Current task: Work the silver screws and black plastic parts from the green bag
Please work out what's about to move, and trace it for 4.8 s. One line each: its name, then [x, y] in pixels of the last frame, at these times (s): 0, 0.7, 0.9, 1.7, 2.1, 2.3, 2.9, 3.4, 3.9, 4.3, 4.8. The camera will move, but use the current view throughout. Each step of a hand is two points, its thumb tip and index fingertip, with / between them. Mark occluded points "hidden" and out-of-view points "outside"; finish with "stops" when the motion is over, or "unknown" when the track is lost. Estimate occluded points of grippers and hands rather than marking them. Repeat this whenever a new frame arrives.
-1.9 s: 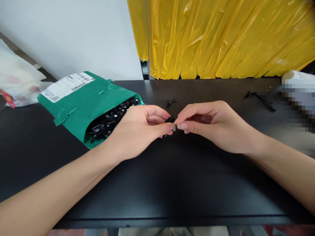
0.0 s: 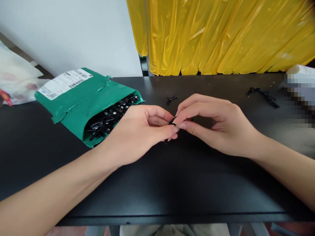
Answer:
black plastic part: [172, 123] [173, 127] [173, 128] [172, 133] [183, 125] [185, 118] [187, 120] [190, 129] [192, 129] [193, 127] [194, 123]
left hand: [181, 134]/[179, 126] [180, 138]/[181, 131] [181, 137]/[180, 131] [185, 133]/[185, 133] [185, 125]/[189, 131] [191, 118]/[188, 126] [192, 125]/[190, 117] [199, 135]/[191, 130] [198, 130]/[189, 127] [196, 127]/[187, 127] [198, 125]/[188, 116]
right hand: [179, 128]/[175, 130] [184, 130]/[178, 137] [184, 135]/[173, 136] [185, 131]/[174, 136] [187, 129]/[177, 125] [187, 124]/[180, 115] [189, 121]/[182, 116] [194, 125]/[187, 128] [201, 123]/[167, 117] [196, 123]/[189, 121] [197, 119]/[194, 115]

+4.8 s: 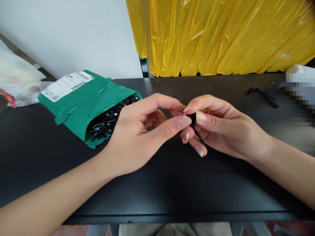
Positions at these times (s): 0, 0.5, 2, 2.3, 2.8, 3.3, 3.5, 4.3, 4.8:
small silver screw: [184, 113] hidden [184, 120] stops
left hand: [197, 125]/[187, 116] [200, 120]/[186, 123] [203, 136]/[188, 127] [200, 137]/[191, 128] [202, 137]/[192, 125] [208, 128]/[190, 128] [210, 127]/[193, 128] [205, 135]/[195, 122] [208, 132]/[195, 125]
right hand: [196, 119]/[193, 115] [195, 118]/[196, 117] [196, 120]/[188, 118] [196, 121]/[190, 120] [194, 121]/[193, 122] [194, 120]/[192, 120] [195, 119]/[194, 120] [195, 118]/[197, 121] [199, 121]/[195, 120]

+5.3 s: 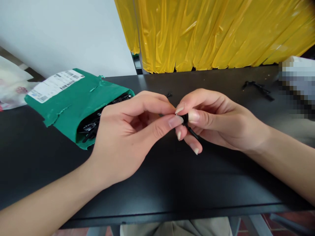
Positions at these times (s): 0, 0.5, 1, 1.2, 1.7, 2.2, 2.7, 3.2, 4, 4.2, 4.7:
black plastic part: [186, 121] [186, 121] [186, 120] [186, 122] [185, 118] [184, 118] [185, 117] [184, 114] [184, 118] [184, 117] [181, 119]
left hand: [193, 124]/[183, 124] [196, 117]/[185, 127] [202, 119]/[191, 118] [195, 112]/[185, 125] [194, 107]/[193, 115] [190, 112]/[190, 122] [198, 112]/[193, 117] [201, 111]/[192, 114] [190, 105]/[183, 122] [200, 119]/[188, 112] [184, 106]/[180, 124]
right hand: [187, 116]/[190, 119] [189, 114]/[188, 116] [182, 115]/[186, 114] [183, 117]/[192, 119] [181, 114]/[191, 114] [181, 114]/[186, 112] [187, 111]/[189, 110] [187, 109]/[182, 104] [186, 110]/[186, 107] [182, 112]/[189, 112] [177, 111]/[184, 106]

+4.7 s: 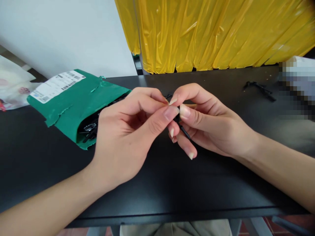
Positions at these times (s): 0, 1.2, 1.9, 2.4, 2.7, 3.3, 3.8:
black plastic part: [178, 120] [177, 116] [171, 112] [174, 115] [176, 120] [175, 116] [176, 122]
left hand: [181, 107]/[176, 125] [186, 129]/[179, 119] [173, 98]/[167, 123] [181, 101]/[171, 121] [181, 115]/[172, 120] [185, 107]/[174, 128] [188, 118]/[177, 120]
right hand: [174, 112]/[180, 108] [181, 108]/[173, 110] [177, 103]/[164, 97] [175, 104]/[174, 105] [179, 112]/[178, 113] [175, 109]/[179, 107] [179, 115]/[181, 112]

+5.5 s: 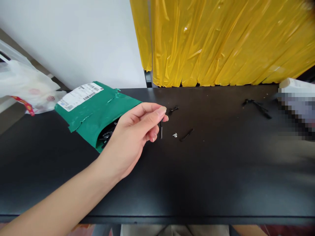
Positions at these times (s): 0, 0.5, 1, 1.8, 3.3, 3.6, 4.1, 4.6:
black plastic part: [161, 127] [159, 126] [166, 126] [180, 127] [177, 121] [178, 123] stops
left hand: [168, 108]/[165, 115] [168, 108]/[165, 116] [171, 111]/[164, 110] [192, 131]/[179, 122] [186, 119]/[176, 126] [176, 117]/[175, 127] [181, 125]/[178, 128] [184, 126]/[180, 122]
right hand: [192, 206]/[186, 196] [187, 208]/[182, 193] [189, 133]/[183, 111] [180, 134]/[174, 122] [175, 132]/[174, 124] [176, 131]/[174, 129] [174, 134]/[173, 137] [177, 135]/[179, 128]

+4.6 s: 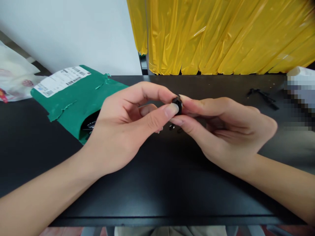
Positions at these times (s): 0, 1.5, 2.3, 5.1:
black plastic part: [177, 106] [175, 100] [98, 100] hidden
left hand: [183, 108]/[178, 102] [179, 101]/[186, 92] [111, 91]/[110, 93] [95, 59]/[75, 15]
right hand: [175, 121]/[176, 107] [174, 112]/[173, 120] [182, 118]/[181, 125] [171, 130]/[174, 133]

